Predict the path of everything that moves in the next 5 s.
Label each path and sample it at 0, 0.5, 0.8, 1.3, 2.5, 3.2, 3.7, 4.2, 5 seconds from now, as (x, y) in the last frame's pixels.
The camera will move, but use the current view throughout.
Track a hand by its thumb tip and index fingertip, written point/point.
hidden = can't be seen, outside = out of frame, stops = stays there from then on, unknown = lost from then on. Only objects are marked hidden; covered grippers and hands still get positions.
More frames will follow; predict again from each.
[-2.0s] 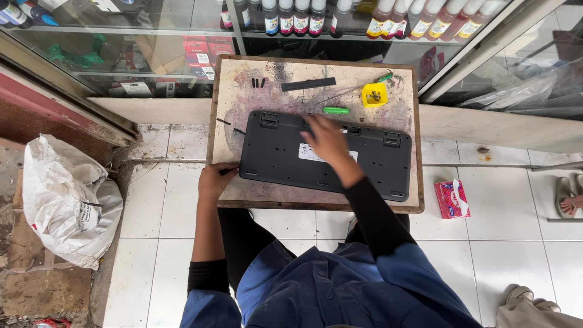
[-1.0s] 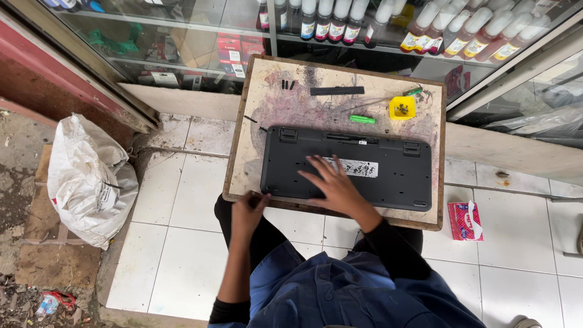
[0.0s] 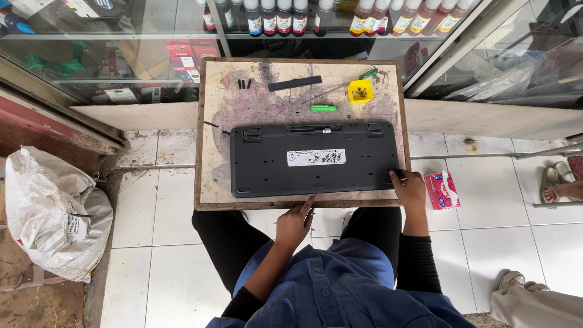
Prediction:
black keyboard: (314, 159) (314, 159) (314, 159) (311, 161) (304, 159) (302, 161) (299, 162) (297, 162) (294, 163)
thin metal pry tool: (308, 215) (327, 186) (355, 175) (368, 173) hidden (363, 184) (378, 195) (374, 200) (371, 197)
left hand: (311, 212)/(314, 195) (361, 198)/(351, 184) (386, 193)/(387, 170) (394, 194)/(393, 172) (396, 184)/(389, 178) (388, 184)/(385, 190) (389, 188)/(387, 197) (387, 195)/(390, 199) (391, 195)/(391, 195)
right hand: (390, 172)/(400, 171) (404, 172)/(403, 172) (404, 179)/(400, 174) (401, 184)/(398, 177) (390, 186)/(389, 178) (391, 177)/(396, 154) (389, 168)/(387, 164) (387, 166)/(390, 123) (384, 143)/(382, 125)

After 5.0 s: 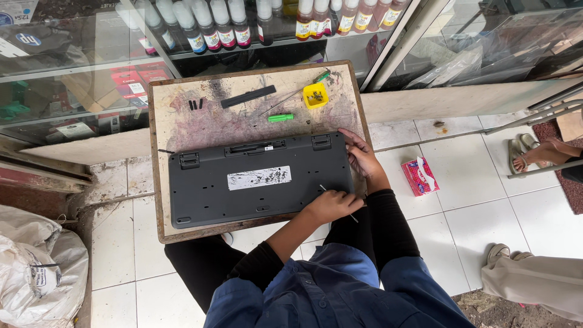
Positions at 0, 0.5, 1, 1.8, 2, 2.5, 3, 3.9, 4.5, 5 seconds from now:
thin metal pry tool: (339, 203) (322, 192) (231, 208) (209, 209) (218, 202) (203, 233) (217, 228) (229, 235) (225, 239) (212, 238)
left hand: (358, 199)/(358, 198) (354, 196)/(349, 194) (267, 212)/(257, 199) (215, 213)/(209, 194) (225, 206)/(222, 187) (207, 242)/(209, 230) (218, 230)/(224, 230) (229, 237)/(234, 236) (225, 238)/(229, 236) (213, 235)/(217, 235)
right hand: (346, 146)/(341, 128) (350, 156)/(348, 147) (341, 165)/(345, 150) (249, 216)/(237, 201) (236, 220)/(223, 198) (238, 223)/(225, 205) (233, 222)/(223, 205) (239, 218)/(227, 212) stops

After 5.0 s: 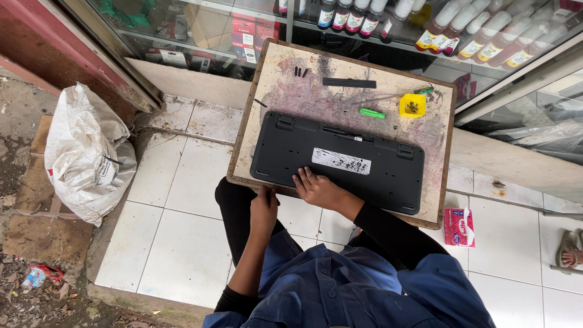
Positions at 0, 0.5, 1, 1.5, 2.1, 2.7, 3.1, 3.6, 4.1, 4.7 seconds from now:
thin metal pry tool: (269, 194) (259, 185) (236, 185) (243, 180) (249, 183) (251, 184) (249, 186) (236, 186) (243, 187) (241, 183)
left hand: (271, 191)/(274, 194) (261, 183)/(261, 183) (238, 182)/(240, 180) (251, 175)/(253, 179) (258, 185)/(258, 186) (260, 183)/(258, 188) (258, 182)/(258, 188) (244, 183)/(243, 183) (247, 188)/(247, 188) (241, 187)/(242, 184)
right hand: (298, 188)/(294, 177) (299, 189)/(295, 180) (299, 189)/(295, 180) (268, 184)/(265, 168) (259, 188)/(252, 169) (265, 184)/(257, 168) (265, 181)/(255, 168) (266, 182)/(257, 175) (265, 188)/(260, 181) (263, 193)/(260, 186)

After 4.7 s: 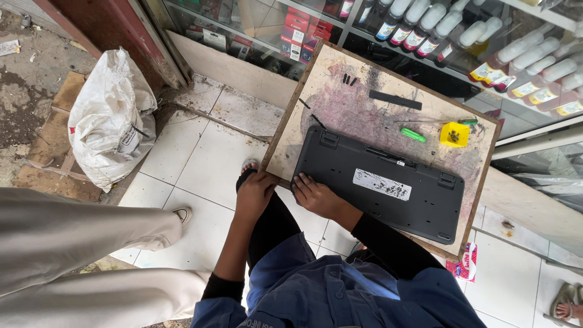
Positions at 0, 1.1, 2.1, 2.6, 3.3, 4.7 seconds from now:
thin metal pry tool: (275, 180) (281, 180) (287, 170) (284, 173) hidden hidden
left hand: (274, 185)/(276, 182) (279, 182)/(281, 180) (288, 169)/(288, 169) (290, 171)/(284, 171) (290, 173)/(289, 171) (295, 179)/(295, 193)
right hand: (295, 195)/(294, 187) (295, 193)/(294, 186) (296, 188)/(296, 183) (292, 172)/(291, 169) (288, 173)/(292, 173) (287, 165)/(303, 166)

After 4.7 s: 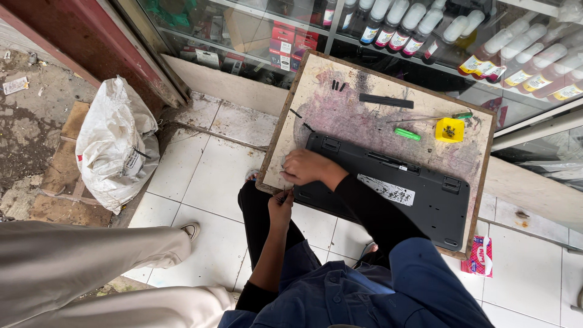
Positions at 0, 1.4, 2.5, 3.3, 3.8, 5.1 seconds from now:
thin metal pry tool: hidden hidden hidden hidden (289, 114) (296, 132)
left hand: (291, 188)/(292, 202) (289, 189)/(295, 192) (291, 188)/(296, 185) (287, 186)/(291, 183) stops
right hand: (280, 176)/(296, 175) (300, 132)/(290, 135) (296, 128)/(285, 127) (294, 132)/(294, 131) (288, 118)/(286, 113) (295, 132)/(300, 134)

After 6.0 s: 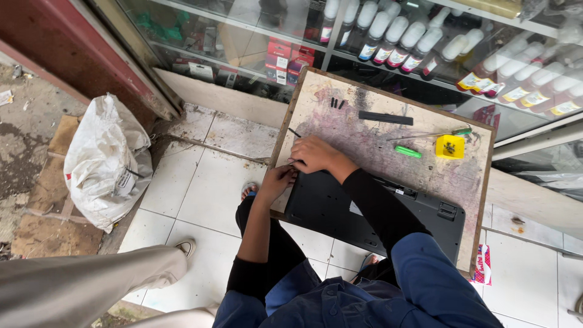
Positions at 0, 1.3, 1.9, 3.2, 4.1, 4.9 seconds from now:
black keyboard: (373, 210) (384, 216) (386, 216) (375, 212) stops
thin metal pry tool: (294, 163) (459, 260) (468, 258) (495, 259) (446, 249) (455, 242)
left hand: (296, 172)/(298, 170) (302, 169)/(302, 166) (300, 168)/(300, 164) (433, 275)/(448, 263) (427, 261)/(446, 246) (432, 269)/(439, 265)
right hand: (291, 161)/(302, 163) (453, 254)/(458, 254) (458, 246)/(459, 251) (500, 252)/(478, 252) (448, 261)/(450, 247) (459, 237)/(455, 232)

